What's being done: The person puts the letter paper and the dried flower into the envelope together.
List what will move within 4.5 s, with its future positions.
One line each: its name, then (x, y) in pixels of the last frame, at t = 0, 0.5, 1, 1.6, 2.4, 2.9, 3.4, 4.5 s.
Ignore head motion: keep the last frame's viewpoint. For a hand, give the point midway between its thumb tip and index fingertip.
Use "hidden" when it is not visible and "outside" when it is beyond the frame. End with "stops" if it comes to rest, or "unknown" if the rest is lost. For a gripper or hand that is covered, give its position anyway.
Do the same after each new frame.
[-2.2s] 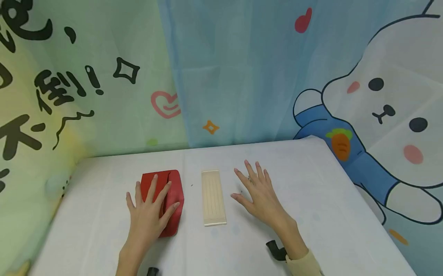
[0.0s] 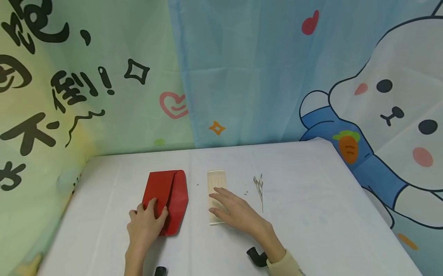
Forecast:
left hand: (171, 202) (171, 202) (171, 202) (171, 202) (175, 202) (179, 210) (177, 221) (177, 220)
right hand: (220, 200) (203, 202) (190, 210) (186, 214) (185, 214) (185, 215) (185, 214) (185, 211)

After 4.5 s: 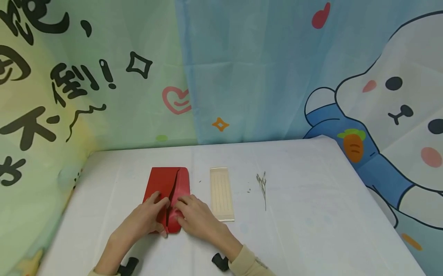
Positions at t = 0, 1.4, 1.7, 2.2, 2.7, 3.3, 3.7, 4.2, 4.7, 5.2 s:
folded cream letter paper: (221, 194) (221, 194) (221, 194) (220, 194) (220, 194) (217, 197) (211, 197) (202, 197) (196, 198) (190, 198)
right hand: (187, 208) (221, 192) (224, 191) (228, 193) (229, 192) (232, 188) (228, 188) (220, 190) (214, 190) (208, 191)

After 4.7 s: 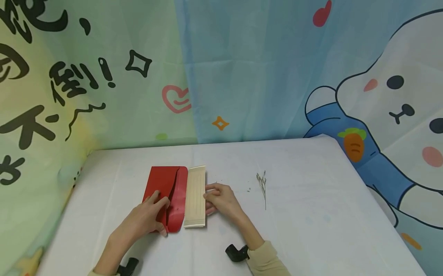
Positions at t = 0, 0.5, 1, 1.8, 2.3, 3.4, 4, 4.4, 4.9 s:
folded cream letter paper: (196, 197) (190, 197) (184, 198) (179, 198) (177, 199) (172, 200) (170, 202) hidden hidden
right hand: (214, 190) (208, 191) (203, 191) (198, 193) (193, 194) (184, 199) (182, 202) stops

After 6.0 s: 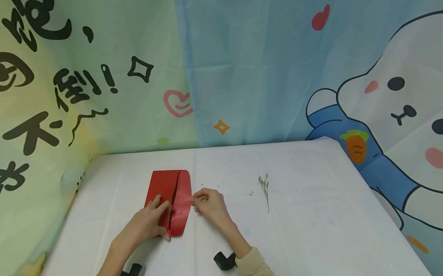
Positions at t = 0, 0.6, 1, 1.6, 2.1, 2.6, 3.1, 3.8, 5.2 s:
dried flower sprig: (265, 192) (265, 192) (265, 192) (265, 192) (265, 192) (265, 192) (265, 190) (266, 193) (240, 191)
right hand: (202, 197) (220, 185) (234, 179) (254, 180) (265, 181) (274, 183) (272, 187) (274, 189) (249, 186)

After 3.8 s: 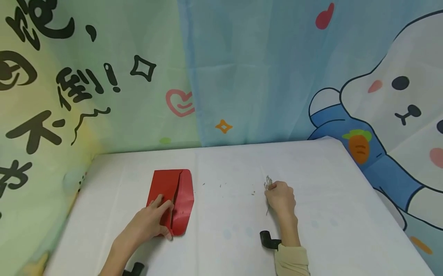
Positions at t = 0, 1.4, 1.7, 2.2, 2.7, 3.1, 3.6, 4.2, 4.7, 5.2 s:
dried flower sprig: (268, 192) (242, 190) (239, 191) (233, 192) (226, 192) (220, 193) (211, 195) (206, 197) (201, 198) (197, 200)
right hand: (276, 189) (251, 186) (248, 186) (241, 186) (234, 187) (228, 187) (221, 190) (215, 192) (210, 194) (206, 195)

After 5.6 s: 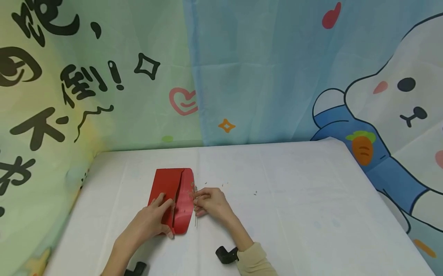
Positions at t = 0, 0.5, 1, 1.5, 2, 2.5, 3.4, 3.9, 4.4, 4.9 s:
dried flower sprig: (195, 201) (191, 201) (185, 203) (181, 204) (180, 204) (176, 205) hidden hidden hidden hidden
right hand: (203, 197) (200, 198) (195, 201) (191, 202) (190, 202) (188, 201) (187, 202) (185, 210) (188, 201) (186, 200)

